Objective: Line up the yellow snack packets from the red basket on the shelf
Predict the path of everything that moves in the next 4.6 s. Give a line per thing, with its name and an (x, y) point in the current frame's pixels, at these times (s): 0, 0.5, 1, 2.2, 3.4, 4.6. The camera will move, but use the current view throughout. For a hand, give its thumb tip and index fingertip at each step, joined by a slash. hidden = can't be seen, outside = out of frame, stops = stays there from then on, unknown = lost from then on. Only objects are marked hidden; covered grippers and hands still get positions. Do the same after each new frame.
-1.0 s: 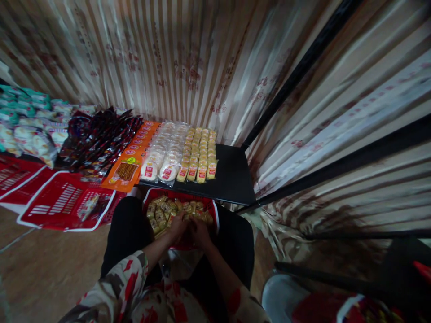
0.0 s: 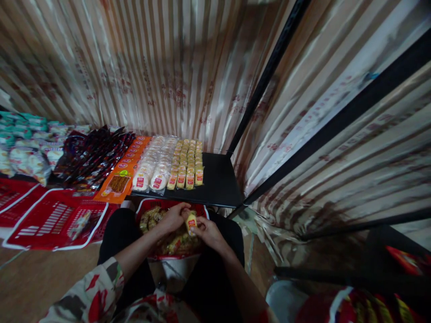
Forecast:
yellow snack packet with red label: (191, 223) (201, 213) (208, 202) (200, 180) (209, 183) (200, 179)
left hand: (188, 214)/(192, 207) (198, 207)/(196, 206) (201, 204)/(200, 204) (197, 194)/(199, 188) (189, 221)/(194, 224) (196, 196)/(200, 187)
right hand: (192, 227)/(190, 224) (204, 215)/(204, 208) (210, 200)/(213, 196) (203, 184)/(204, 175) (205, 185)/(218, 178) (202, 182)/(205, 179)

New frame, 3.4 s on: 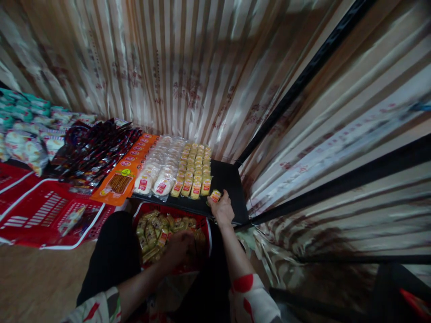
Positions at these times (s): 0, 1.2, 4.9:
yellow snack packet with red label: (215, 196) (206, 190) (205, 194)
left hand: (190, 236)/(195, 239) (200, 209)/(205, 199) (190, 241)/(190, 227)
right hand: (211, 198)/(225, 191) (209, 195)/(212, 191) (206, 250)/(204, 245)

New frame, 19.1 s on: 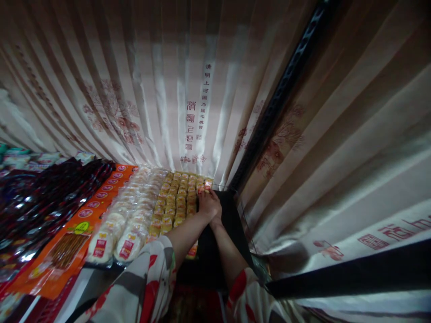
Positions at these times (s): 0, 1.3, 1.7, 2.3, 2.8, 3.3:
left hand: (218, 203)/(215, 191) outside outside outside outside outside

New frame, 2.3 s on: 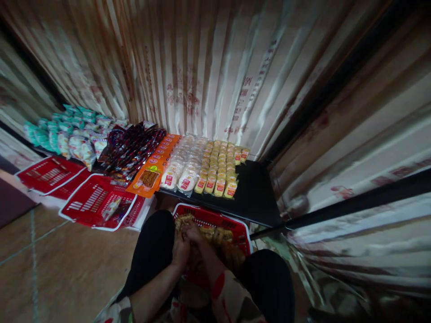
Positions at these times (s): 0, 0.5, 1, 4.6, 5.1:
yellow snack packet with red label: hidden (189, 237) (204, 260) hidden (237, 160)
left hand: (185, 235)/(183, 228) (189, 246)/(191, 239) (201, 266)/(203, 258) unknown

